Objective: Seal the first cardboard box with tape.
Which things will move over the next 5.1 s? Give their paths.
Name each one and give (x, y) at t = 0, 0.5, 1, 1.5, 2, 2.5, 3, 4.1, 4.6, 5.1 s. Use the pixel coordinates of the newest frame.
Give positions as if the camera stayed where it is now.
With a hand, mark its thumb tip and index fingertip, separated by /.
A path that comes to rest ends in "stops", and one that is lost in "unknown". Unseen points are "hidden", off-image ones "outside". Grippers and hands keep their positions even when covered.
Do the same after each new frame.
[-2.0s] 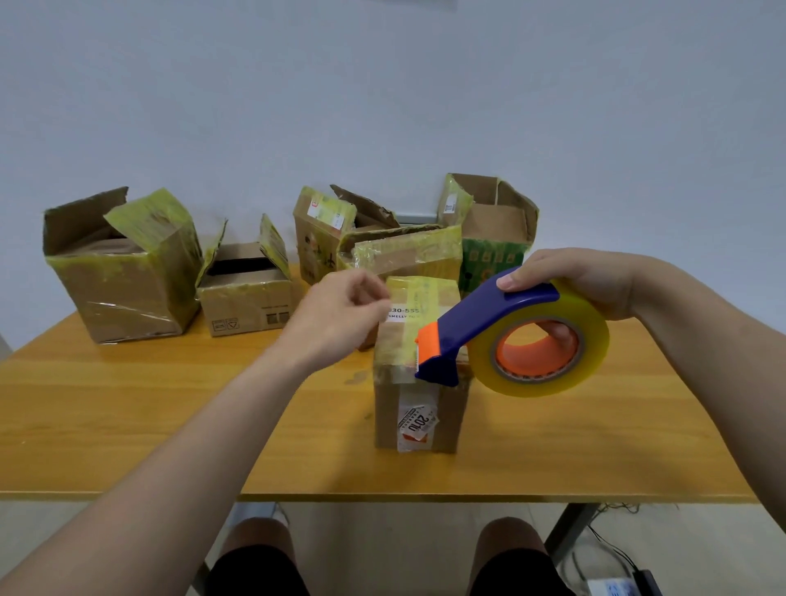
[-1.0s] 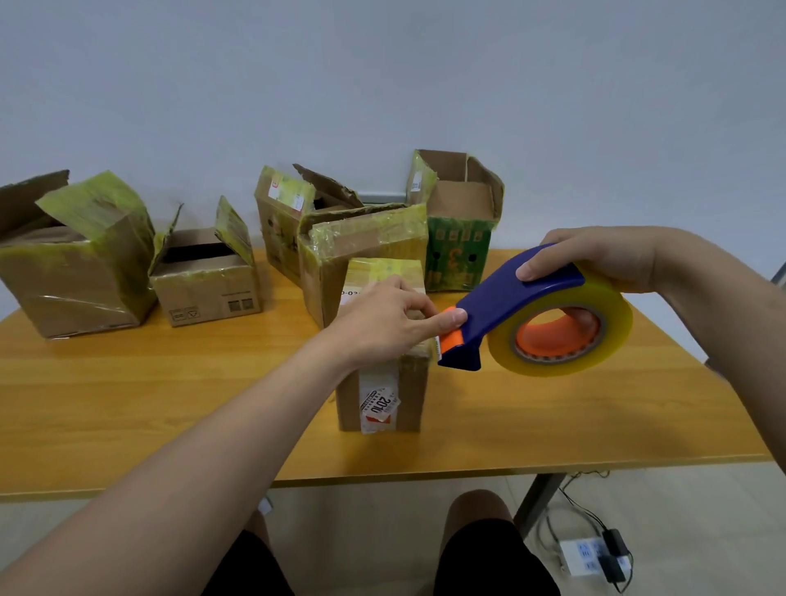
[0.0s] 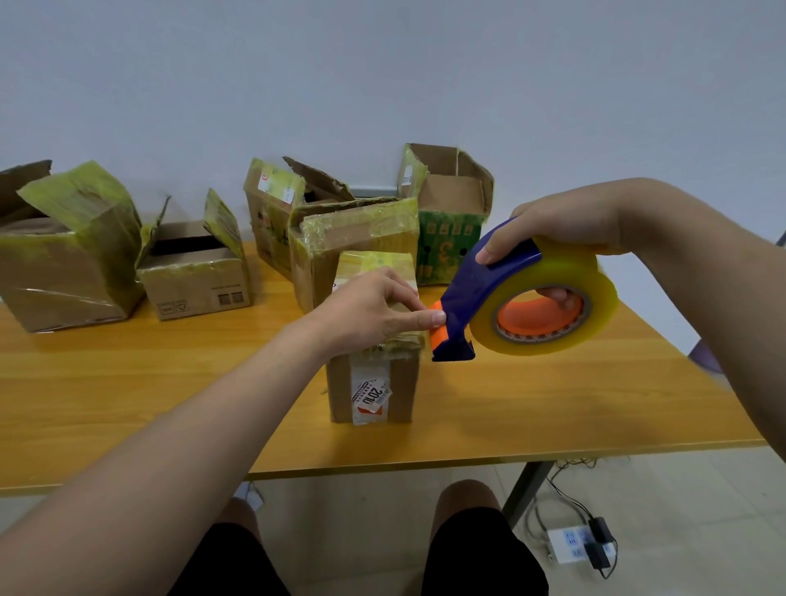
blue and orange tape dispenser with yellowish tape roll: (523, 297) (499, 332) (423, 207) (377, 227) (380, 229) (378, 230) (380, 229) (385, 228) (389, 227) (432, 218)
small brown cardboard box with white labels: (373, 343) (373, 342) (373, 341) (370, 335) (368, 334) (368, 330) (367, 325) (368, 328) (367, 325) (388, 337)
left hand: (445, 316)/(435, 317) (438, 333)/(431, 303) (433, 341)/(417, 307) (320, 293)/(362, 309) (344, 324)/(360, 312) (388, 346)/(374, 330) (417, 344)/(370, 334) (317, 308)/(337, 285) (397, 329)/(399, 307) (421, 352)/(393, 349)
right hand: (477, 261)/(488, 287) (435, 306)/(470, 319) (425, 174)/(432, 227) (394, 213)/(376, 234) (401, 216)/(378, 242) (401, 217)/(379, 239) (402, 217)/(379, 238) (403, 218)/(381, 231) (408, 217)/(383, 234) (456, 203)/(432, 216)

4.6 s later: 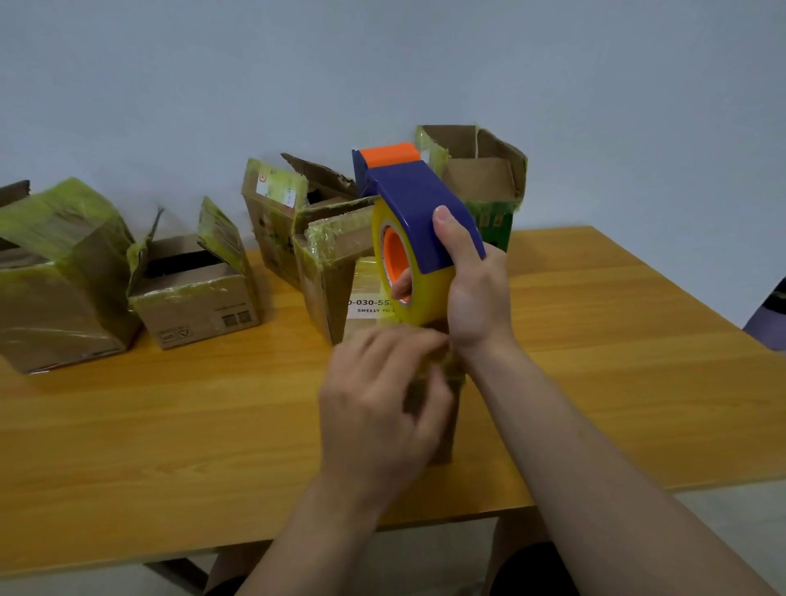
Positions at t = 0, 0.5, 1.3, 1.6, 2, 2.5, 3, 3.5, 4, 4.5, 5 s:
blue and orange tape dispenser with yellowish tape roll: (415, 231) (473, 217) (514, 211) (509, 232) (500, 264) (496, 266) (495, 272) (498, 275) (553, 307) (549, 317) (536, 324)
small brown cardboard box with white labels: (400, 366) (433, 385) (461, 357) (452, 351) (412, 370) stops
left hand: (437, 362)/(436, 331) (470, 390)/(433, 387) (559, 387)/(490, 345) (430, 375)/(409, 334) (349, 271)/(362, 268) (361, 280)/(399, 263) (368, 274)/(409, 274) (380, 296)/(391, 290) (364, 315)/(367, 315) (368, 333)/(368, 340) (367, 336)/(361, 308)
right hand: (440, 216)/(408, 240) (503, 194)/(475, 215) (558, 170)/(516, 206) (564, 156)/(506, 205) (518, 185)/(487, 248) (564, 200)/(498, 250) (561, 209)/(487, 253) (556, 212)/(485, 248) (552, 256)/(526, 284) (527, 258)/(512, 306) (495, 270)/(501, 309)

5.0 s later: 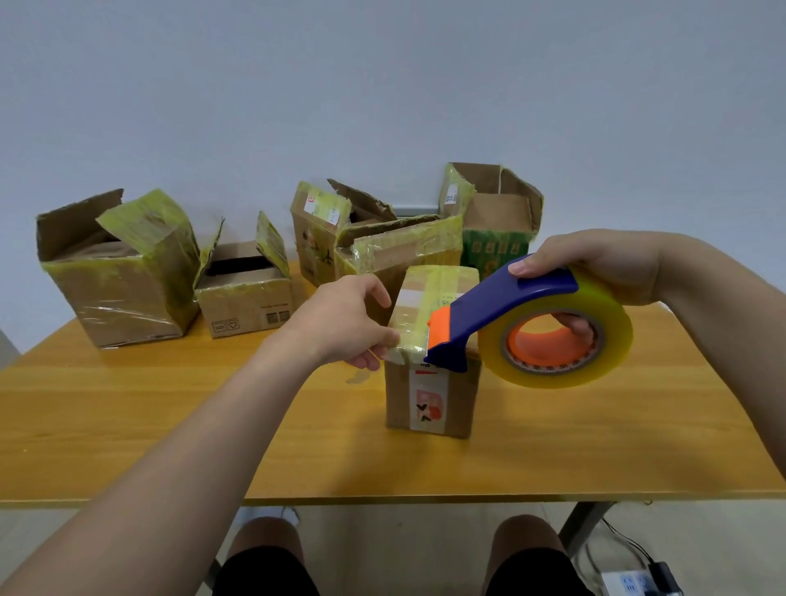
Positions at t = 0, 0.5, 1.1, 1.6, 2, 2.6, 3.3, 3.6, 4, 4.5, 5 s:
blue and orange tape dispenser with yellowish tape roll: (534, 322) (531, 326) (563, 338) (593, 330) (608, 329) (575, 363) (477, 221) (448, 241) (447, 240) (455, 239) (463, 238)
left hand: (397, 332)/(393, 309) (437, 271)/(445, 253) (499, 303)/(504, 320) (486, 320)/(500, 324) (510, 323)/(514, 338) (516, 349)/(523, 310) (513, 378)/(473, 324) (463, 362)/(454, 334) (388, 320)/(423, 324) (485, 368)/(459, 351) (425, 308)/(429, 325)
right hand: (505, 280)/(508, 309) (499, 283)/(510, 313) (546, 287)/(553, 326) (571, 287)/(564, 319) (578, 286)/(578, 316) (514, 338)/(547, 356) (485, 198)/(470, 232) (461, 223)/(443, 245) (462, 226)/(440, 249) (474, 225)/(448, 243) (485, 223)/(457, 239)

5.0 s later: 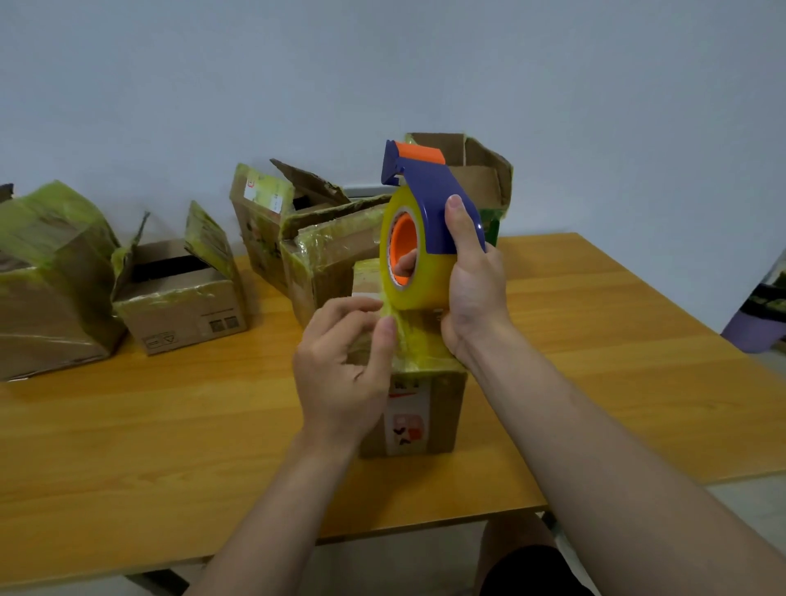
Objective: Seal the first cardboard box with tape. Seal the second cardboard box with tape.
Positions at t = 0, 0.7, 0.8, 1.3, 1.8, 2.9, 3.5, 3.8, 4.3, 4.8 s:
blue and orange tape dispenser with yellowish tape roll: (425, 224) (428, 225) (426, 224) (431, 225) (438, 224) (441, 226) (570, 218) (669, 223) (644, 241) (537, 241)
small brown cardboard box with white labels: (408, 362) (407, 364) (409, 362) (406, 361) (407, 360) (409, 362) (519, 350) (563, 296) (568, 263) (578, 267)
left hand: (385, 312)/(392, 329) (416, 326)/(410, 350) (403, 302)/(407, 338) (345, 331)/(381, 298) (428, 357)/(423, 350) (441, 373)/(430, 363) (510, 389)/(503, 305) (551, 323)/(550, 253) (566, 270)/(544, 219) (424, 275)/(418, 264)
right hand: (449, 204)/(417, 225) (457, 206)/(420, 228) (451, 207)/(414, 228) (463, 208)/(418, 230) (471, 210)/(439, 217) (475, 210)/(442, 213) (599, 185)/(549, 222) (692, 201)/(643, 229) (662, 229)/(624, 246) (549, 232)/(517, 249)

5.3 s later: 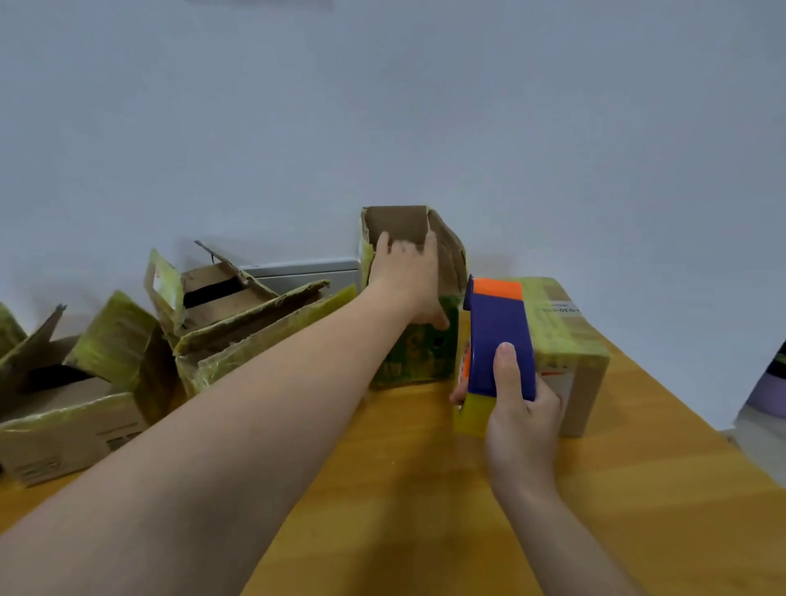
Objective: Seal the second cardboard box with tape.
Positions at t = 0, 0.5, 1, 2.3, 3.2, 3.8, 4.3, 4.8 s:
blue and orange tape dispenser with yellowish tape roll: (495, 351) (534, 338) (564, 341) (567, 332) (469, 365) (467, 333) (543, 317) (509, 292)
green-printed cardboard box: (413, 301) (419, 340) (417, 397) (305, 550) (304, 557) (308, 547) (320, 545) (330, 538)
left hand: (444, 324)/(424, 233) (419, 373)/(433, 298) (417, 438)/(442, 328) (240, 476)/(281, 348) (332, 533)/(376, 364) (357, 452)/(376, 333) (359, 456)/(370, 344) (366, 443)/(321, 314)
right hand: (510, 349)/(481, 355) (561, 321)/(524, 331) (600, 317)/(552, 327) (589, 276)/(546, 326) (477, 296)/(461, 332) (492, 273)/(475, 321) (571, 268)/(530, 324) (535, 254)/(502, 290)

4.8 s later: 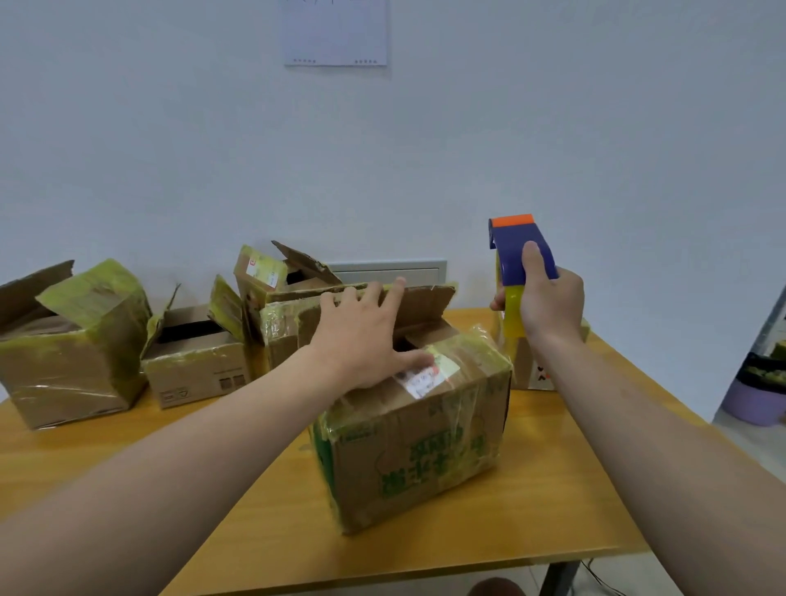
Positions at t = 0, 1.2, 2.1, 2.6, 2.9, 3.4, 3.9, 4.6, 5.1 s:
blue and orange tape dispenser with yellowish tape roll: (518, 268) (401, 303) (390, 313) (386, 315) (382, 318) (396, 319) (389, 324) stops
green-printed cardboard box: (409, 410) (395, 429) (389, 431) stops
left hand: (434, 351)/(400, 281) (382, 420)/(355, 346) (283, 310)/(299, 322) (312, 339)/(323, 334) (310, 364)/(316, 357) (313, 357)/(322, 354) (303, 361)/(307, 364) (304, 360)/(300, 368) (260, 315)/(280, 311)
right hand: (534, 244)/(514, 268) (422, 271)/(403, 296) (403, 268)/(388, 286) (390, 269)/(383, 284) (368, 268)/(368, 288) (384, 275)/(382, 290) (365, 290)/(374, 305) (347, 278)/(356, 298) (346, 281)/(358, 300)

